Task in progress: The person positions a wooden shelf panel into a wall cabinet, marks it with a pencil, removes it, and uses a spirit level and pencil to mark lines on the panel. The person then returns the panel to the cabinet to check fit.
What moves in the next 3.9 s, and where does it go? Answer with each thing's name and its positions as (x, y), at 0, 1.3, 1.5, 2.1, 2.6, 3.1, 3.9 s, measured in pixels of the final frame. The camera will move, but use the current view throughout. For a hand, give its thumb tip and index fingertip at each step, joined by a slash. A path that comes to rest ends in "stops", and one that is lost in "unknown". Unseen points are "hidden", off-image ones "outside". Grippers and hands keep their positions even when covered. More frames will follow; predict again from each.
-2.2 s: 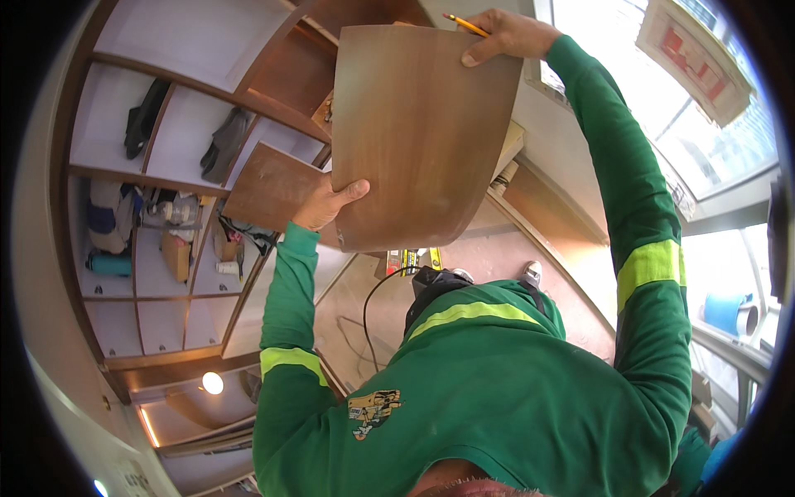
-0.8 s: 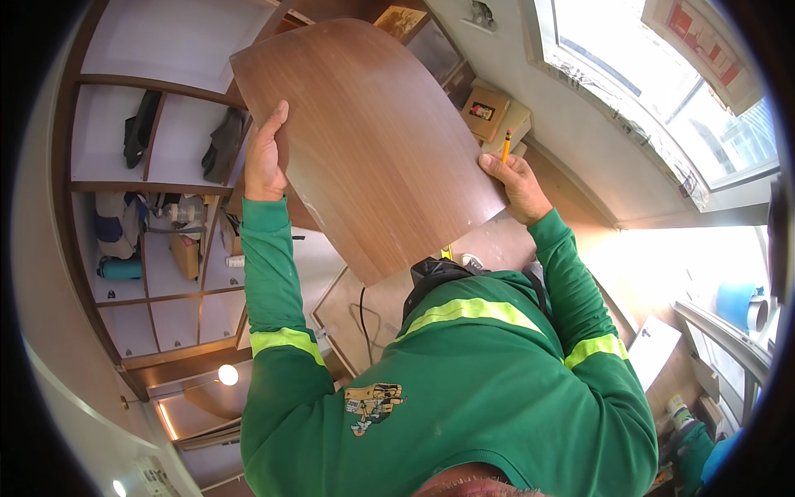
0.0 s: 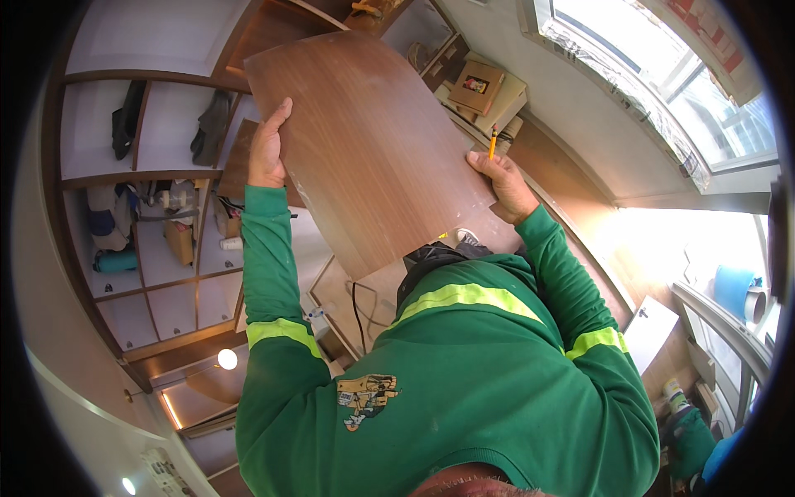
brown wooden shelf panel: (370, 152) (391, 170) (409, 188) (483, 253) (519, 262) (538, 270) (515, 293)
yellow pencil: (492, 144) (500, 179) (508, 204) (540, 309) (529, 346) (534, 353) (534, 362)
left hand: (288, 101)/(296, 95) (318, 124)/(323, 117) (345, 137)/(349, 133) (470, 184)/(470, 189) (533, 191)/(532, 191) (567, 212)/(564, 213) (542, 245)/(536, 250)
right hand: (474, 154)/(461, 164) (481, 187)/(470, 197) (491, 211)/(480, 220) (524, 304)/(516, 314) (517, 337)/(507, 343) (521, 346)/(510, 349) (521, 356)/(515, 362)

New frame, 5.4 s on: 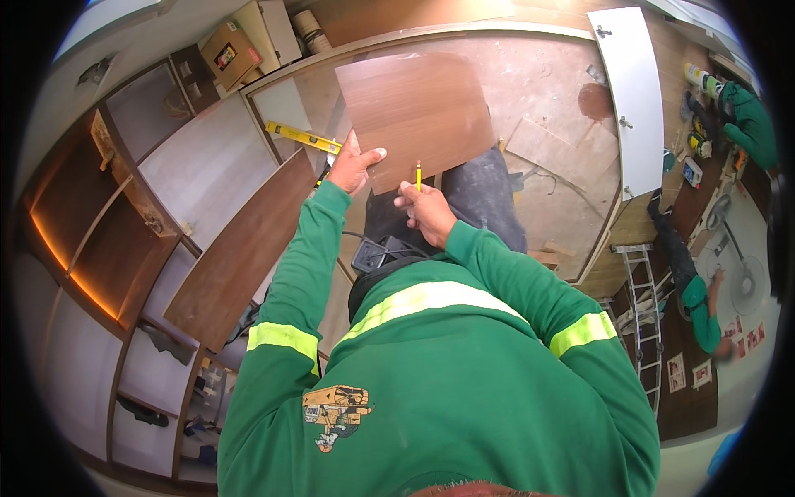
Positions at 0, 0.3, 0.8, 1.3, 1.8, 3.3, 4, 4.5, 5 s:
brown wooden shelf panel: (417, 117) (415, 118) (419, 121) (417, 123) (401, 123) (115, 308) (87, 328) (77, 332) (66, 347)
yellow pencil: (419, 178) (421, 177) (431, 173) (438, 178) (439, 160) (65, 260) (73, 226) (61, 241) (59, 271)
left hand: (384, 151)/(374, 120) (381, 156)/(369, 125) (383, 159)/(366, 128) (377, 160)/(361, 133) (365, 157)/(348, 131) (124, 341)/(110, 331) (91, 383)/(86, 378) (83, 388)/(78, 383) (75, 389)/(69, 385)
right hand: (404, 183)/(401, 192) (408, 186)/(407, 193) (420, 178)/(417, 186) (430, 169)/(418, 184) (428, 162)/(420, 173) (87, 278)/(89, 257) (88, 249)/(90, 221) (72, 265)/(74, 237) (66, 287)/(61, 268)

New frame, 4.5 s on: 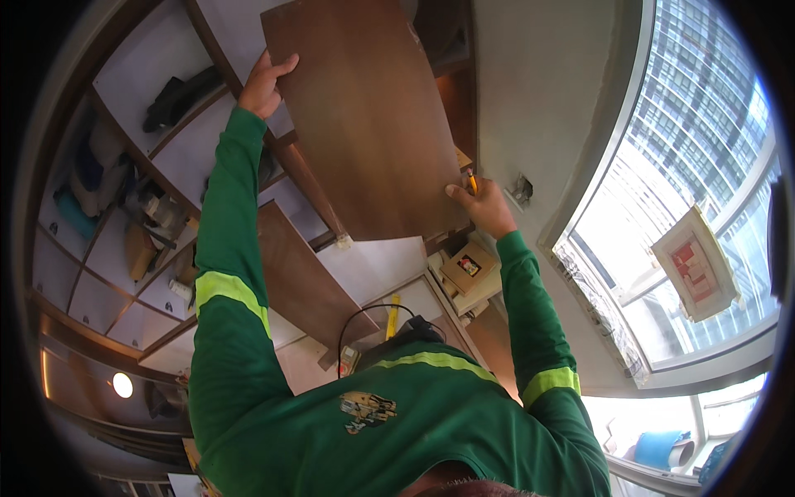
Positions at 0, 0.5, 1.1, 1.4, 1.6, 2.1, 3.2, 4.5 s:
brown wooden shelf panel: (370, 122) (337, 61) (340, 8) outside outside outside (358, 1) outside
yellow pencil: (473, 184) (428, 134) (399, 81) (376, 77) (383, 65) (357, 34) outside outside
left hand: (294, 54)/(292, 39) (281, 20)/(283, 7) outside outside (365, 16)/(344, 8) (366, 24)/(348, 14) (379, 49)/(358, 20) (383, 42)/(358, 10)
right hand: (450, 187)/(459, 192) (409, 133)/(423, 132) (378, 76)/(397, 85) (367, 74)/(381, 80) (382, 66)/(395, 70) (364, 32)/(379, 39) outside outside

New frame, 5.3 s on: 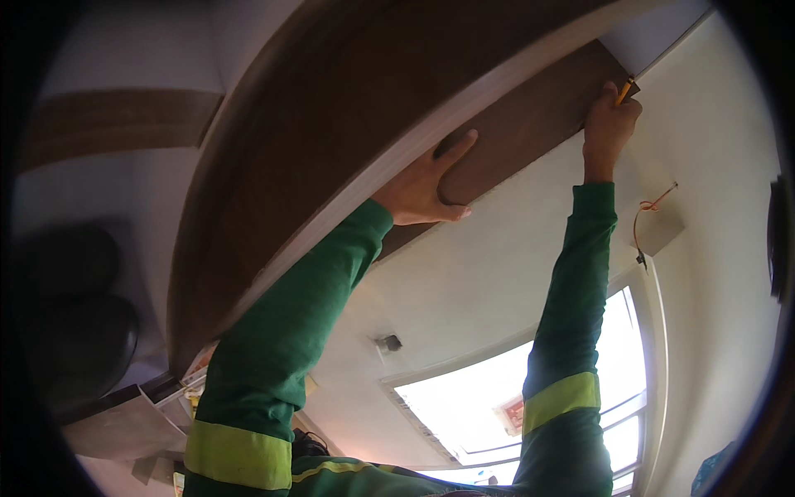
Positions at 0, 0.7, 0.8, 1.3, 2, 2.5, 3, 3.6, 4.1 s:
brown wooden shelf panel: (503, 137) (499, 136) (489, 137) (494, 121) (484, 106) (484, 105) (492, 101) (483, 100) (475, 114)
yellow pencil: (624, 92) (613, 96) (610, 102) (606, 104) (587, 129) (582, 142) (643, 107) (625, 101) (624, 99)
right hand: (609, 80)/(619, 101) (598, 86)/(612, 105) (596, 92)/(607, 106) (599, 96)/(603, 108) (573, 115)/(571, 125) (561, 124)/(560, 126) (611, 82)/(624, 81) (604, 83)/(605, 96) (603, 84)/(604, 97)

